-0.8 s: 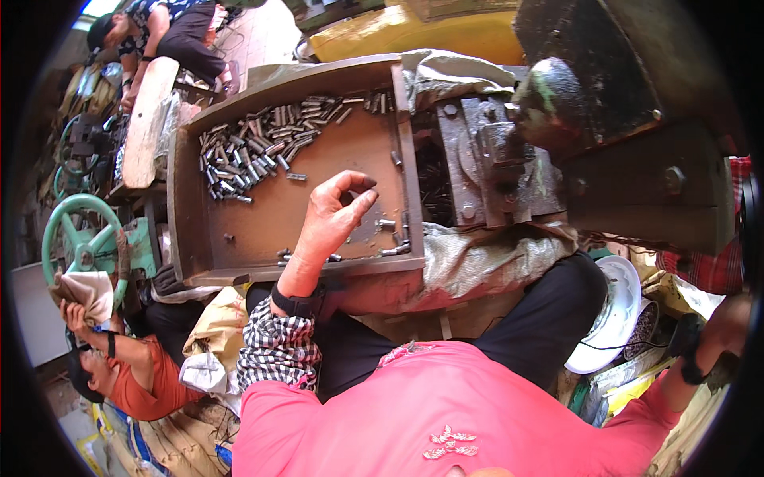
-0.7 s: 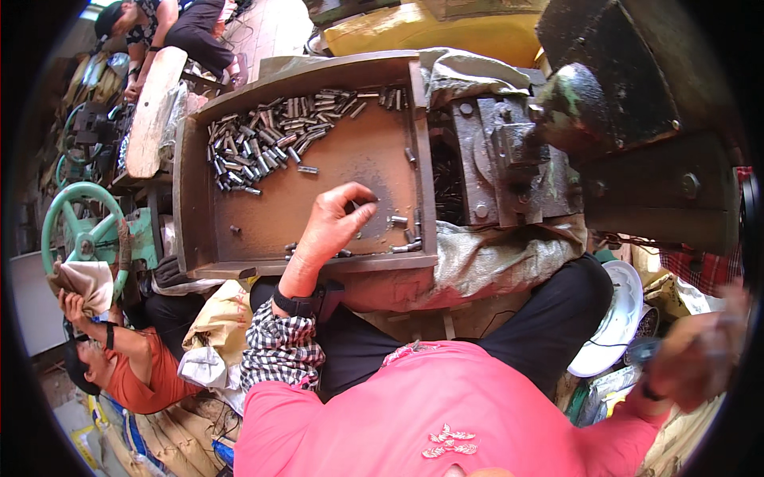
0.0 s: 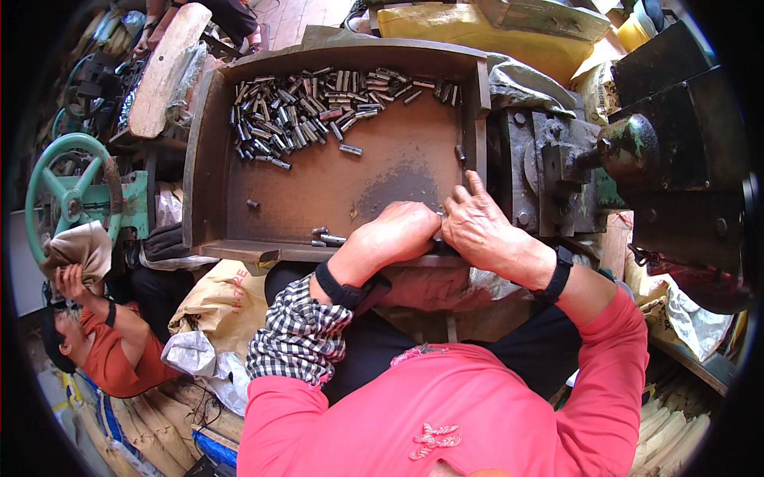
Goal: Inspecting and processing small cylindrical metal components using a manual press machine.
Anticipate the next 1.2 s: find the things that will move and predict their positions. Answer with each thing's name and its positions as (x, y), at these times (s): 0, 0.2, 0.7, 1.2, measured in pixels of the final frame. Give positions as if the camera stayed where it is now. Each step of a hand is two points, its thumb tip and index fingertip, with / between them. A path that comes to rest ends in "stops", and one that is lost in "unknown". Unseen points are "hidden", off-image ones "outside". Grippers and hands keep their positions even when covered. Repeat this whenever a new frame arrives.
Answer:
left hand: (427, 237)/(425, 232) (407, 224)/(405, 215) (382, 213)/(374, 201) (393, 220)/(397, 208)
right hand: (460, 231)/(461, 224) (445, 216)/(440, 203) (391, 166)/(389, 145) (267, 173)/(253, 147)

